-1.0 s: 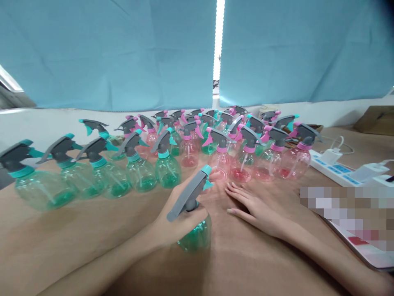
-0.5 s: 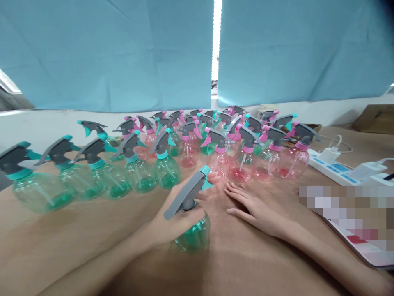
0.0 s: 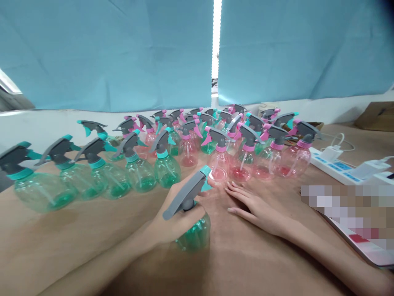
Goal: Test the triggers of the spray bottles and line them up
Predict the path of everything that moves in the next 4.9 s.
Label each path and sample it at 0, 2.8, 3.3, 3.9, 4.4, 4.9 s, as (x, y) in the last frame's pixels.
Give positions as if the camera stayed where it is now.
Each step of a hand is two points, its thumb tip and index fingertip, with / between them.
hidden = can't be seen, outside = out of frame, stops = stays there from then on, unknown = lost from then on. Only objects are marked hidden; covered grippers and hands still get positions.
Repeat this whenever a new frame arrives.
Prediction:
green spray bottle: (192, 220) (192, 218) (190, 223) (190, 223) (193, 219) (190, 196)
left hand: (204, 205)/(216, 193) (202, 205)/(211, 187) (202, 209)/(210, 202) (200, 208)/(205, 202) (204, 198)/(208, 192) (199, 187)/(193, 156)

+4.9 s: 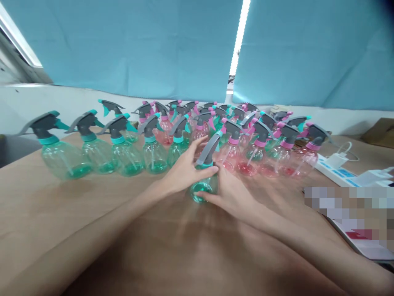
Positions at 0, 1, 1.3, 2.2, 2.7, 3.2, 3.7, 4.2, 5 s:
green spray bottle: (204, 177) (201, 151) stops
pink spray bottle: (230, 151) (230, 151) (230, 151) (229, 169) (239, 212) (225, 209) (219, 206) (221, 205) (218, 203)
left hand: (215, 169)/(210, 141) (179, 191)/(183, 192) (180, 190)/(183, 190) (186, 189)/(187, 190) (262, 199)/(252, 172) (238, 191)/(258, 175) (234, 189)/(244, 184) (235, 189)/(242, 187) (234, 185)/(239, 179)
right hand: (199, 192)/(206, 164) (196, 162)/(206, 148) (221, 134)/(229, 140) (237, 140)/(239, 134) (247, 161)/(249, 172) (256, 140)/(264, 152) (231, 187)/(229, 190) stops

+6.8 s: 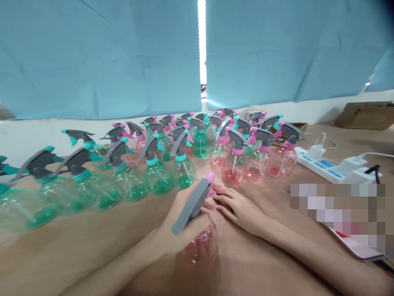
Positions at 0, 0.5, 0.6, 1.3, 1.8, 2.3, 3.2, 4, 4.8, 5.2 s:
left hand: (211, 214)/(216, 195) (208, 212)/(213, 204) (208, 214)/(214, 205) (207, 212)/(214, 206) (209, 214)/(211, 204) (211, 213)/(212, 203) (205, 214)/(210, 205) (203, 214)/(208, 208) (209, 212)/(216, 195) (209, 214)/(217, 190)

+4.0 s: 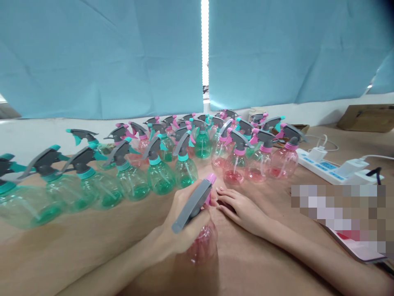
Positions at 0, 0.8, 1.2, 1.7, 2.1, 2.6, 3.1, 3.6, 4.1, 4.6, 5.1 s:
left hand: (206, 212)/(211, 207) (212, 211)/(218, 195) (211, 213)/(219, 190) (210, 212)/(211, 202) (210, 214)/(213, 198) (207, 214)/(209, 208) (204, 215)/(214, 208) (208, 211)/(205, 208) (211, 211)/(209, 203) (208, 212)/(210, 199) (205, 209)/(207, 205)

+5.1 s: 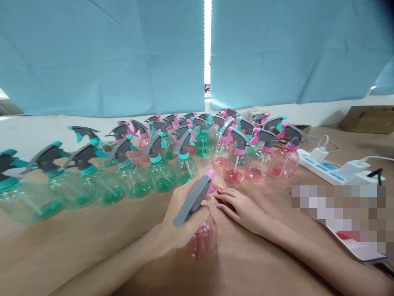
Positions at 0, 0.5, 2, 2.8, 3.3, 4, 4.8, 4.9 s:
pink spray bottle: (199, 228) (199, 229) (202, 227) (213, 176) (212, 167) stops
pink spray bottle: (236, 163) (236, 163) (236, 163) (236, 163) (236, 163) (236, 163) (242, 164) (244, 167)
left hand: (205, 206)/(207, 202) (205, 208)/(211, 205) (205, 198)/(213, 174) (202, 245)/(205, 218) (206, 247)/(209, 216) (253, 246)/(248, 210) (247, 231)/(251, 220) (244, 225)/(249, 222)
right hand: (220, 206)/(213, 199) (221, 206)/(214, 200) (190, 261)/(197, 212) (212, 187)/(217, 163) (211, 176)/(215, 156) (242, 166)/(251, 157) (233, 161)/(240, 157) (234, 163)/(242, 160)

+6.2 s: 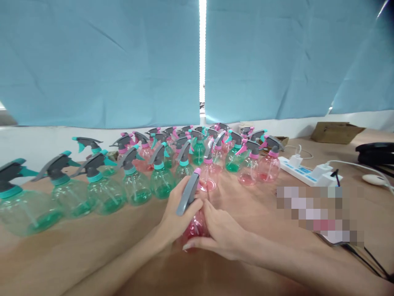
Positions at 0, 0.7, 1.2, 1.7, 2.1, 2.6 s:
left hand: (199, 198)/(202, 189) (198, 200)/(198, 200) (197, 201)/(203, 200) (200, 200)/(198, 197) (202, 203)/(198, 195) (202, 202)/(196, 198)
right hand: (186, 246)/(195, 212) (217, 203)/(216, 202) (213, 215)/(212, 209) (213, 224)/(207, 202) stops

